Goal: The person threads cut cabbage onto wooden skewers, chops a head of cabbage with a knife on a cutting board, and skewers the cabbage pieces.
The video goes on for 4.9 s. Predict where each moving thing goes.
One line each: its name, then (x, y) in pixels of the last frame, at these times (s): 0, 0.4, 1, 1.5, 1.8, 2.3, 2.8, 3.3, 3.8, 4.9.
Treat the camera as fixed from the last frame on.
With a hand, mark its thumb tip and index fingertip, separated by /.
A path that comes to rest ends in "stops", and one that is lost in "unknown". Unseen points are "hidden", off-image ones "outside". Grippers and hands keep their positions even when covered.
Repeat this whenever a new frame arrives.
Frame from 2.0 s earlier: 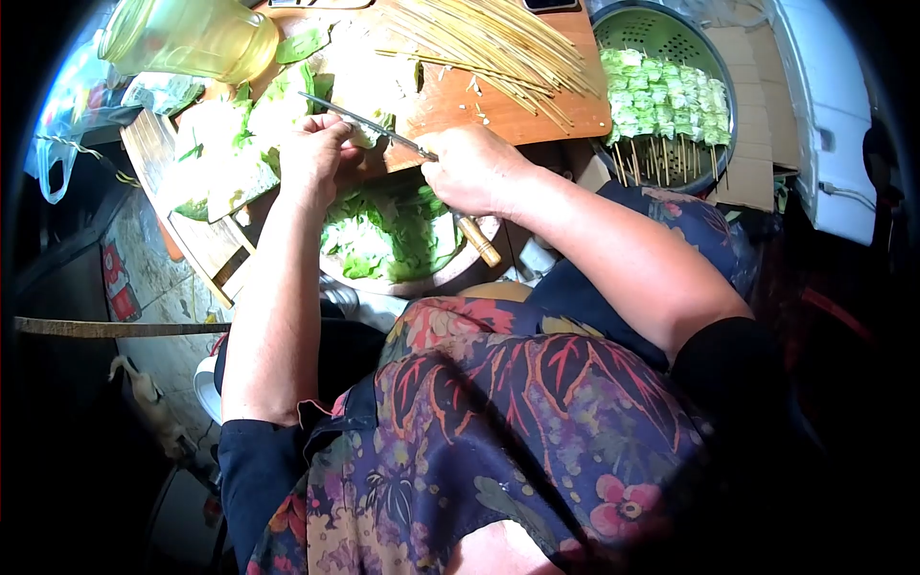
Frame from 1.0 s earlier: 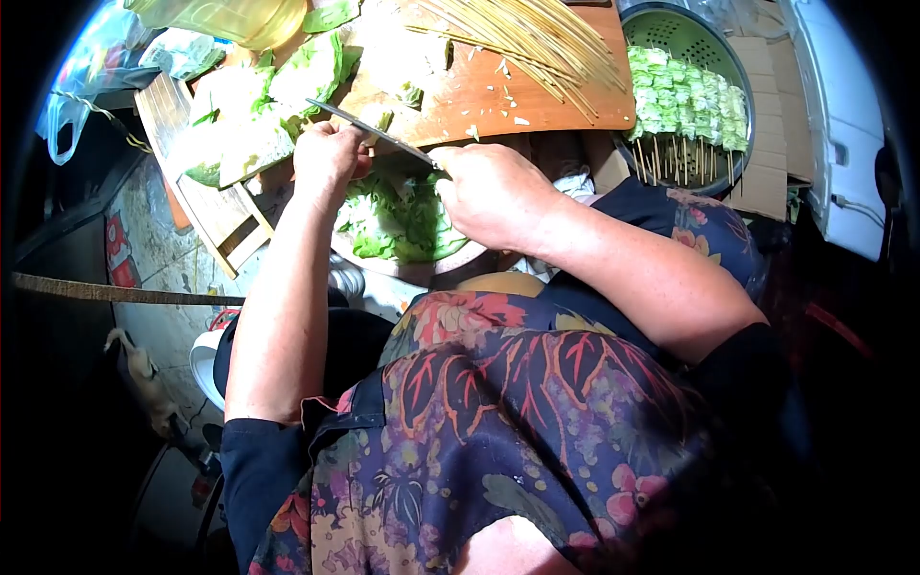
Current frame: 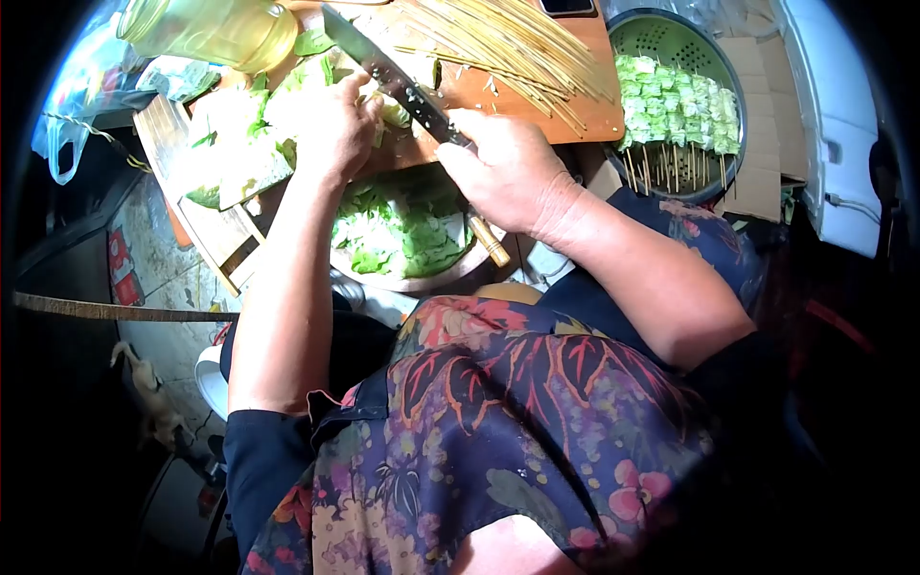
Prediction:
cleaver with wooden handle: (402, 89) (414, 80) (413, 119) (407, 115) (409, 116) (395, 202) (437, 251) (421, 236) stops
cut cabbage piece: hidden hidden hidden hidden (367, 103) (248, 106) (295, 97) (307, 90) (305, 94) (282, 105)
cut cabbage chunk: (388, 112) (390, 113) (377, 139) stops
left hand: (377, 95)/(360, 73) (376, 115)/(368, 108) (374, 109)/(368, 118) (379, 114)/(370, 118) (377, 106)/(363, 113) (245, 99)/(242, 93) (283, 104)/(276, 85) (298, 103)/(297, 90) (300, 109)/(300, 98) (281, 109)/(282, 101)
right hand: (448, 147)/(447, 141) (455, 143)/(459, 138) (450, 181)/(457, 170) (441, 167)/(451, 167) (444, 164)/(450, 160) (480, 229)/(462, 198) (481, 225)/(480, 218) (495, 70)/(506, 66) (523, 48)/(532, 50) (417, 159)/(422, 155)

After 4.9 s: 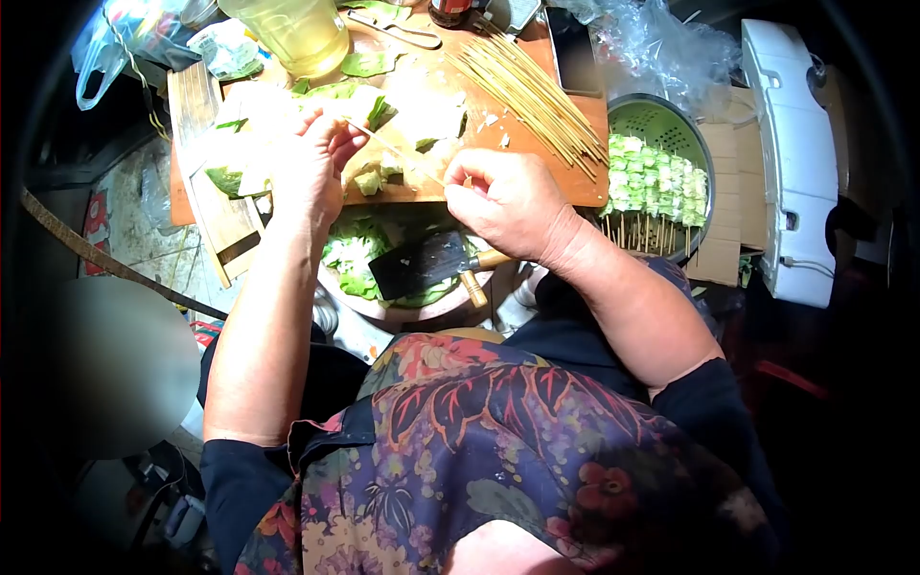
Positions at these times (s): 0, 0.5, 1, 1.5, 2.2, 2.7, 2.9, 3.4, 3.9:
wooden skewer: (402, 155) (393, 153) (420, 147) (418, 151) (421, 145) (365, 163) (366, 163) (375, 164) (408, 162)
cut cabbage piece: (336, 112) (338, 105) (409, 135) (420, 143) (425, 139) (401, 174) (400, 175) (411, 182) (426, 156)
cut cabbage piece: (369, 181) (369, 181) hidden hidden (374, 173) (287, 118) (291, 115) (311, 107) (403, 155)
left hand: (335, 116)/(336, 109) (338, 109)/(320, 95) (414, 139)/(403, 122) (398, 148)/(401, 134) (378, 188)/(360, 186) (287, 122)/(288, 124) (284, 120)/(280, 118) (304, 110)/(299, 100) (380, 144)/(391, 133)
right hand: (456, 190)/(458, 188) (429, 190)/(434, 200) (432, 157)/(435, 176) (436, 162)/(441, 180) (441, 166)/(445, 179) (426, 200)/(431, 211) (426, 201)/(430, 210) (428, 210)/(434, 222) (436, 183)/(443, 198)

